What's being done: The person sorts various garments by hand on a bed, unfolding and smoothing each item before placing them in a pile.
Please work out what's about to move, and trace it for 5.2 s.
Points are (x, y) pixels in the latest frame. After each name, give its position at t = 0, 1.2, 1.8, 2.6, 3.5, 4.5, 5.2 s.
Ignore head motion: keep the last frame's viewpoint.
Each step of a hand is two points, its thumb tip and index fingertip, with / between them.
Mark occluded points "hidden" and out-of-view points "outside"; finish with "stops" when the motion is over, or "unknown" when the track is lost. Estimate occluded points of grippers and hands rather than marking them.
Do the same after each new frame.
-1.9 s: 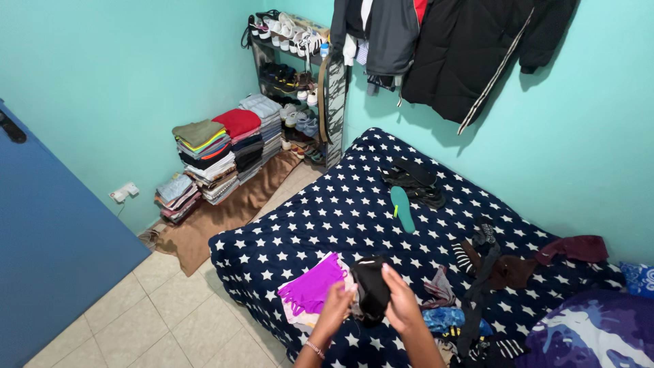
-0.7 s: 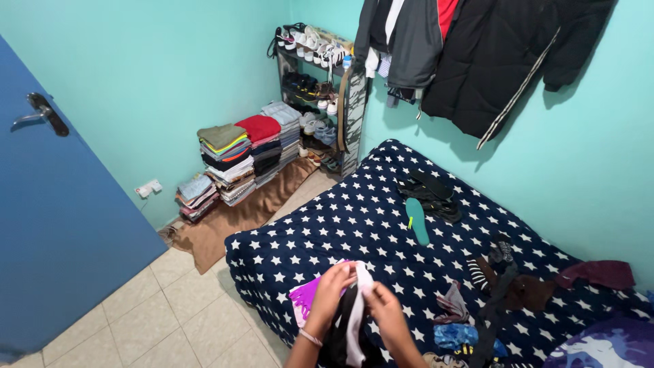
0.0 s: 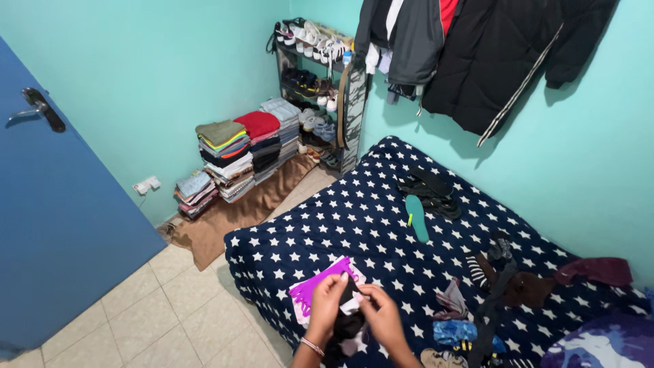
black and white panties: (349, 312) (341, 323) (354, 318) (343, 283) (346, 296) (332, 331) (311, 312)
left hand: (344, 276)/(349, 284) (324, 276)/(347, 288) (322, 299)/(312, 296) (289, 280)/(279, 278) (271, 277)/(267, 286) (285, 340)/(281, 337) (265, 306)/(266, 309)
right hand: (357, 300)/(358, 291) (355, 309)/(354, 308) (383, 276)/(390, 280) (409, 259)/(409, 253) (420, 256)/(418, 262) (378, 309)/(378, 304) (336, 265)/(336, 266)

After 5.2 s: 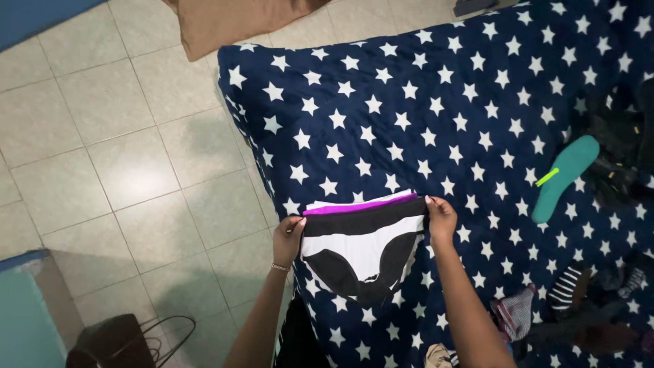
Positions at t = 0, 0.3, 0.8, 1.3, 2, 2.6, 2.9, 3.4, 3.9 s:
black and white panties: (363, 248) (360, 243) (357, 234) (383, 243) stops
beige panties with black straps: (439, 357) (439, 357) (439, 357) (439, 357) (430, 335) outside (435, 344) (465, 333) outside
left hand: (303, 221)/(302, 221) (302, 208)/(299, 208) (341, 230)/(338, 206) (407, 315)/(394, 288) outside outside outside outside outside
right hand: (427, 199)/(426, 199) (416, 189)/(417, 190) (367, 211)/(379, 188) (443, 343)/(465, 339) outside outside outside outside outside

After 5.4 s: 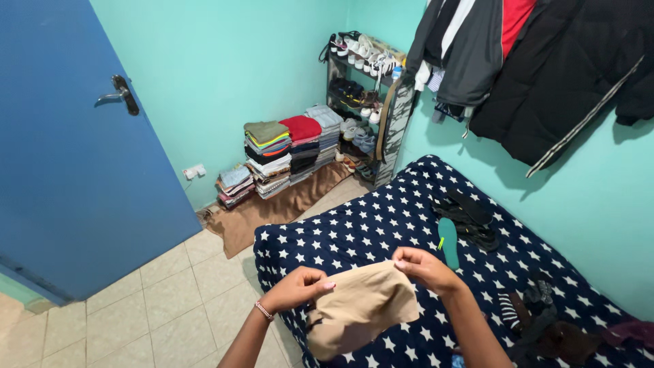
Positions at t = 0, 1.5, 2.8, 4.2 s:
beige panties with black straps: (363, 305) (381, 290) (360, 288) (323, 298)
left hand: (334, 284)/(320, 298) (332, 283)/(323, 288) (315, 290)/(310, 266) (291, 296)/(289, 299)
right hand: (393, 261)/(390, 263) (452, 239)/(453, 259) (413, 276)/(415, 272) (344, 276)/(346, 274)

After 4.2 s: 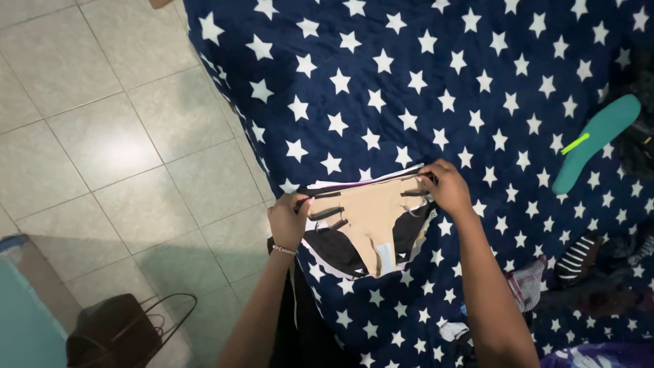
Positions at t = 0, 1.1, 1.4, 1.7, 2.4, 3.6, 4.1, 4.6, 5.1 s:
black and white panties: (337, 245) (397, 219) (399, 220) (376, 220) hidden hidden hidden hidden hidden
beige panties with black straps: (370, 217) (373, 214) (370, 213) (351, 214) hidden hidden hidden hidden hidden
bright purple panties: hidden hidden hidden (378, 159) (305, 173) (316, 170) (305, 156) (285, 98) (280, 80)
pale lilac panties with white trim: (332, 271) (417, 215) (417, 220) (394, 215) (345, 212) (346, 219) (349, 190) (334, 123) (330, 107)
left hand: (311, 200)/(306, 200) (408, 180)/(405, 152) (406, 175)/(408, 155) (372, 172)/(386, 163) (319, 204)/(328, 190) (330, 226)/(330, 226) (337, 206)/(333, 190) (322, 152)/(311, 159) (329, 157)/(321, 132)
right hand: (419, 179)/(422, 173) (394, 236)/(396, 241) (383, 242)/(394, 233) (369, 260)/(380, 256) (345, 268)/(347, 257) (352, 250)/(354, 237) (373, 215)/(372, 202) (376, 151)/(374, 131) (366, 182)/(379, 164)

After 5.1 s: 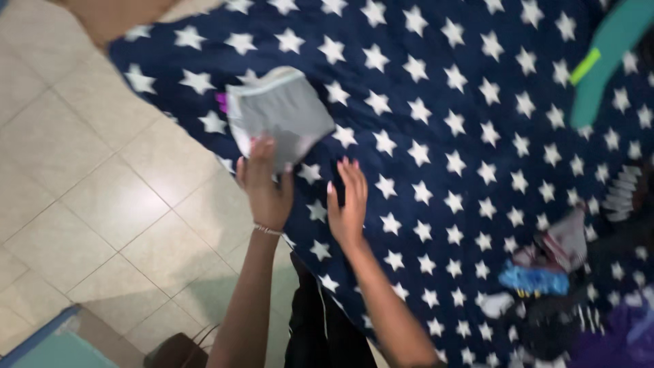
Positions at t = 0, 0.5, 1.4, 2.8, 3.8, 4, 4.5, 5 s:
brown bra: (640, 233) (640, 233) (640, 233) (640, 233) (640, 233) (590, 226) (528, 266) (455, 353)
maroon bra: outside outside outside outside outside (632, 178) (540, 189) (511, 243)
long dark grey stockings: (586, 244) (586, 244) (586, 244) (586, 244) (586, 244) (571, 214) (527, 240) (519, 272)
black socks with white and yellow stripes: (531, 315) (531, 315) (530, 301) (423, 265) stops
small grey sock: hidden outside (542, 344) (494, 265) (494, 265) (494, 265) (494, 265) hidden
left hand: (286, 167)/(271, 143) (422, 296)/(417, 276) (564, 330)/(563, 306) (619, 259)/(626, 231) (592, 260)/(602, 239) (598, 262)/(602, 242) (599, 286)/(599, 261) (562, 313)/(560, 289)
right hand: (330, 185)/(339, 164) (471, 328)/(487, 322) (552, 357)/(556, 356) (620, 270)/(628, 271) outside outside (562, 236)/(553, 237) (594, 243)/(589, 241)

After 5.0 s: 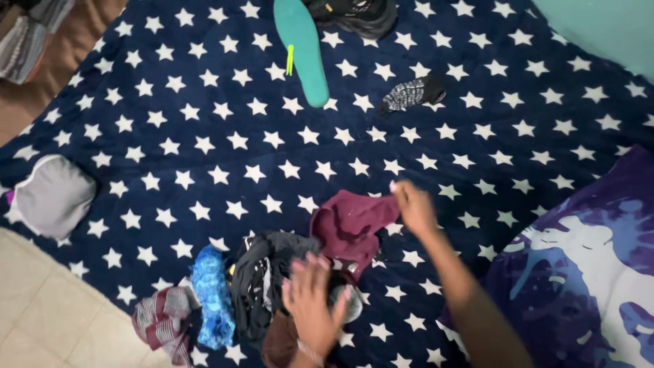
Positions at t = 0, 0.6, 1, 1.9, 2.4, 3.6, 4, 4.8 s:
brown bra: (282, 340) (282, 340) (282, 340) (282, 340) (282, 340) outside (288, 354) outside
maroon bra: (353, 225) (345, 305) stops
long dark grey stockings: (281, 256) (278, 271) stops
black and grey patterned sock: (414, 93) (391, 123) (346, 269) (334, 283) stops
thin black strap: hidden hidden hidden outside outside hidden (291, 23) (291, 23)
left hand: (341, 286)/(310, 258) (336, 266)/(310, 237) (314, 289)/(308, 259) outside outside outside outside outside
right hand: (396, 189)/(396, 190) (379, 142)/(383, 130) (353, 301)/(348, 289) outside outside (277, 165)/(300, 153) outside outside

